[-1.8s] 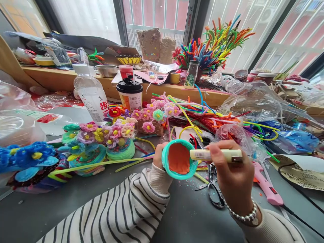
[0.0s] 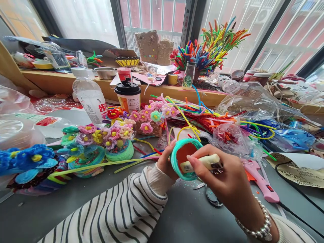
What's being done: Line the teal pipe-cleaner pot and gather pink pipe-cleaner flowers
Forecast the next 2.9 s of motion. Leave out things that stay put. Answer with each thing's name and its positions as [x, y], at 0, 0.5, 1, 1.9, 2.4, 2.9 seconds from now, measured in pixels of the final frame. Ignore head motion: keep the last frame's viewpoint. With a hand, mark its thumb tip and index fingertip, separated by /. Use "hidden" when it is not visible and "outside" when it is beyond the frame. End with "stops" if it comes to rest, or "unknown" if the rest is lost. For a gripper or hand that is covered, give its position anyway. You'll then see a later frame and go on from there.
teal pipe-cleaner pot: [187, 159] [181, 155] [174, 173] [180, 205] [192, 198] [187, 191]
cream lighter: [200, 163] [205, 159] [215, 148] [200, 148] [195, 148] [197, 146]
left hand: [175, 141]/[192, 144] [171, 138]/[188, 145] [169, 153]/[182, 164] [190, 200]/[185, 178] outside/[203, 211] [191, 225]/[198, 201]
right hand: [191, 165]/[192, 168] [200, 157]/[202, 160] [206, 146]/[215, 151] [196, 150]/[199, 153] [194, 154]/[195, 151] [194, 147]/[198, 144]

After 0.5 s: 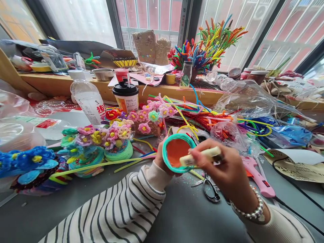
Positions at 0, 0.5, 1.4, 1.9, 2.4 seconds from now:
teal pipe-cleaner pot: [179, 153] [172, 171] [178, 201] [189, 195] [185, 189]
cream lighter: [200, 157] [211, 146] [198, 147] [193, 146] [195, 145]
left hand: [169, 137]/[185, 144] [167, 152]/[180, 162] [187, 197]/[183, 176] [200, 241]/[200, 207] [189, 220]/[196, 197]
right hand: [196, 154]/[198, 158] [203, 144]/[212, 149] [194, 148]/[197, 151] [192, 152]/[193, 149] [192, 145]/[196, 143]

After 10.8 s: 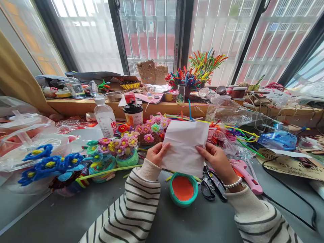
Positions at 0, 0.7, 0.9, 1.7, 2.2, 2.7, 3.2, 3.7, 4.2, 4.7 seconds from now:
white tissue: [185, 147] [191, 158] [189, 155] [189, 155] [190, 153] [189, 150] [191, 154] [191, 156] [196, 174] [199, 186]
left hand: [171, 145]/[170, 148] [169, 144]/[170, 144] [170, 142]/[172, 143] [178, 153]/[176, 150] [168, 153]/[175, 158] [173, 148]/[173, 143] [176, 154]/[177, 155] [172, 160]/[178, 162] [186, 175]/[188, 175] [183, 174]/[182, 171]
right hand: [198, 150]/[194, 146] [209, 152]/[201, 156] [207, 151]/[198, 155] [198, 151]/[194, 151] [206, 151]/[206, 153] [199, 150]/[199, 147] [207, 156]/[204, 157] [205, 156]/[202, 151] [206, 171]/[208, 172] [195, 178]/[197, 181]

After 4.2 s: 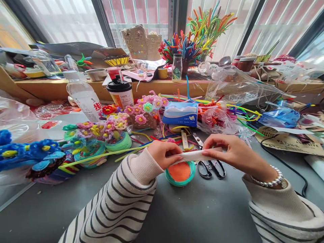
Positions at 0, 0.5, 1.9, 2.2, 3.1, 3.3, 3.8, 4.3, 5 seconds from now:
teal pipe-cleaner pot: [180, 171] [182, 171] [186, 157] [186, 152] [188, 153] [187, 154] [188, 153] [187, 155] [188, 158]
white tissue: [191, 156] [194, 167] [188, 149] [191, 153] [190, 146] [188, 146] [188, 144] [187, 148] [185, 164]
left hand: [181, 158]/[183, 157] [178, 156]/[177, 153] [180, 148]/[177, 150] [179, 146]/[177, 149] [185, 146]/[180, 138] [183, 144]/[179, 145] [179, 150]/[179, 141] [184, 147]/[180, 141] [182, 148]/[179, 145]
right hand: [203, 153]/[205, 153] [191, 160]/[193, 162] [190, 151]/[194, 155] [191, 149]/[193, 147] [194, 144]/[194, 146] [191, 146]/[192, 145] [196, 144]/[195, 145] [192, 147]/[191, 147] [192, 147]/[192, 149]

